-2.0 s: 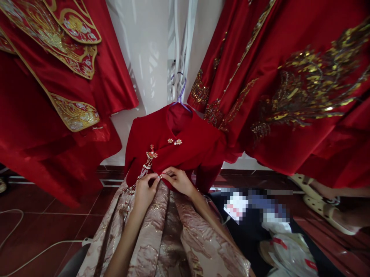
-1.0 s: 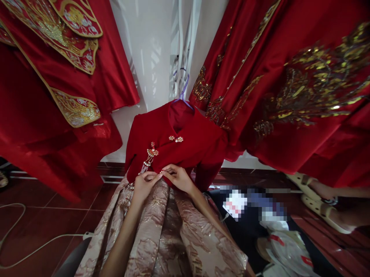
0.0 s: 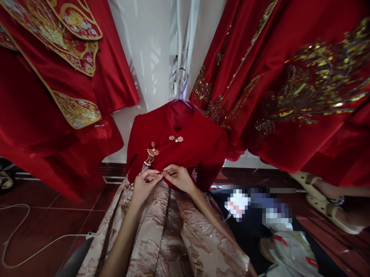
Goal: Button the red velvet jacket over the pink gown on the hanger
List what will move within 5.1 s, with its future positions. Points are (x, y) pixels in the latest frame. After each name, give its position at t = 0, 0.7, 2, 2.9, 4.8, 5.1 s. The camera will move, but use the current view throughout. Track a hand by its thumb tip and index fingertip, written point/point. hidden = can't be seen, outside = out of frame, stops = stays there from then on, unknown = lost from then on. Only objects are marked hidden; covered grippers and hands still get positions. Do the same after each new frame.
red velvet jacket: (176, 147) (177, 147) (181, 149) (180, 146) (179, 137) (139, 164)
pink brocade gown: (165, 233) (165, 233) (165, 233) (165, 233) (165, 233) (169, 210)
left hand: (161, 175)/(159, 173) (155, 150)/(159, 149) (181, 143)/(181, 139) (177, 137)/(178, 138) (136, 133)/(135, 142) (143, 160)/(141, 155)
right hand: (165, 174)/(164, 172) (171, 172)/(172, 176) (188, 182)/(188, 186) (199, 141)/(199, 136) (218, 134)/(221, 137) (220, 124)/(218, 125)

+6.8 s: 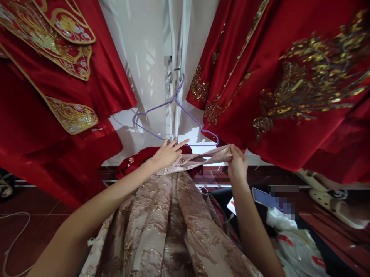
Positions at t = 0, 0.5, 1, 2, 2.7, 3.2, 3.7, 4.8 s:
red velvet jacket: (140, 159) (140, 159) (140, 159) (140, 159) (140, 159) (131, 166) (152, 133) (169, 134)
pink brocade gown: (168, 218) (166, 217) (161, 219) (168, 215) (169, 216) (171, 220) (172, 219) (163, 234)
left hand: (179, 155)/(179, 157) (183, 155)/(180, 160) (185, 151)/(187, 155) (130, 127)/(133, 127) (131, 161)/(131, 150) (132, 154)/(131, 150) (144, 101)/(141, 108) (154, 116)/(152, 119)
right hand: (233, 146)/(230, 145) (219, 130)/(217, 130) (201, 122)/(200, 126) (206, 117)/(208, 119) (205, 117)/(207, 119) (205, 117)/(207, 119) (202, 123)/(204, 126) (198, 122)/(204, 117)

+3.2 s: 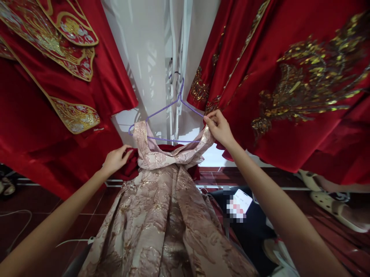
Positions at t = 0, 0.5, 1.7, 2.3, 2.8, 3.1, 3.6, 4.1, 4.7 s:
red velvet jacket: (131, 165) (152, 133) (169, 134) (174, 136) (176, 140) (176, 147) stops
pink brocade gown: (168, 215) (169, 214) (160, 227) stops
left hand: (132, 153)/(131, 149) (144, 101)/(142, 108) (154, 116)/(152, 119) (157, 119)/(156, 119) (160, 129)/(158, 130) (174, 144)/(173, 142) (167, 149)/(165, 146) (169, 148)/(170, 145) (173, 146)/(175, 143)
right hand: (205, 117)/(207, 119) (201, 123)/(203, 126) (197, 122)/(204, 117) (190, 132)/(197, 132) (186, 139)/(189, 135) (182, 139)/(183, 136) (176, 153)/(176, 148) (177, 145)/(177, 141) (177, 141)/(175, 136)

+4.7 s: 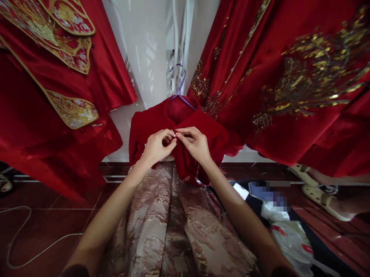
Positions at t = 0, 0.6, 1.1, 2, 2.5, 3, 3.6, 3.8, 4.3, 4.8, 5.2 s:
left hand: (175, 141)/(176, 138) (176, 139)/(177, 140) (175, 140)/(180, 135) (164, 154)/(163, 156) (160, 155)/(160, 153) (152, 150)/(147, 144) (152, 147)/(150, 142) (153, 145)/(151, 141) (153, 146)/(152, 143) (163, 167)/(155, 153) (149, 158)/(139, 145)
right hand: (179, 136)/(177, 131) (181, 137)/(180, 128) (180, 143)/(184, 130) (184, 157)/(187, 153) (160, 160)/(163, 150) (164, 155)/(164, 148) (158, 145)/(160, 142) (158, 144)/(159, 142) (157, 142)/(159, 141) (172, 170)/(175, 162) (168, 169)/(170, 164)

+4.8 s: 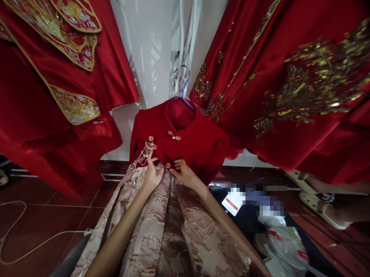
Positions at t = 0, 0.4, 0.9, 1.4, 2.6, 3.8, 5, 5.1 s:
left hand: (163, 167)/(155, 153) (148, 158)/(139, 144) (149, 160)/(147, 150) (150, 162)/(147, 158) (156, 171)/(154, 168) (149, 168)/(152, 166) stops
right hand: (171, 170)/(174, 163) (168, 170)/(169, 164) (167, 169)/(172, 167) (172, 167)/(177, 164) (177, 163)/(180, 160) (158, 165)/(158, 163) (156, 165)/(154, 162) (157, 165)/(154, 162)

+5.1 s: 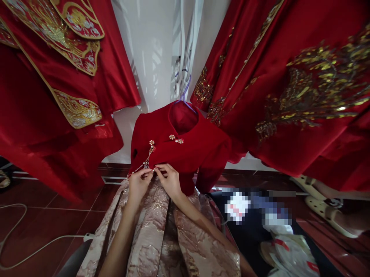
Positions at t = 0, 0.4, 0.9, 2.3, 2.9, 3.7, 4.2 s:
left hand: (153, 173)/(153, 170) (149, 174)/(146, 167) (152, 174)/(150, 169) (154, 155)/(156, 155) (152, 146)/(155, 143) (180, 147)/(181, 140) (181, 143)/(184, 142)
right hand: (158, 170)/(155, 167) (162, 175)/(162, 169) (164, 178)/(162, 174) (170, 178)/(169, 179) (168, 177)/(165, 177) (166, 179)/(163, 178) (166, 179)/(163, 179)

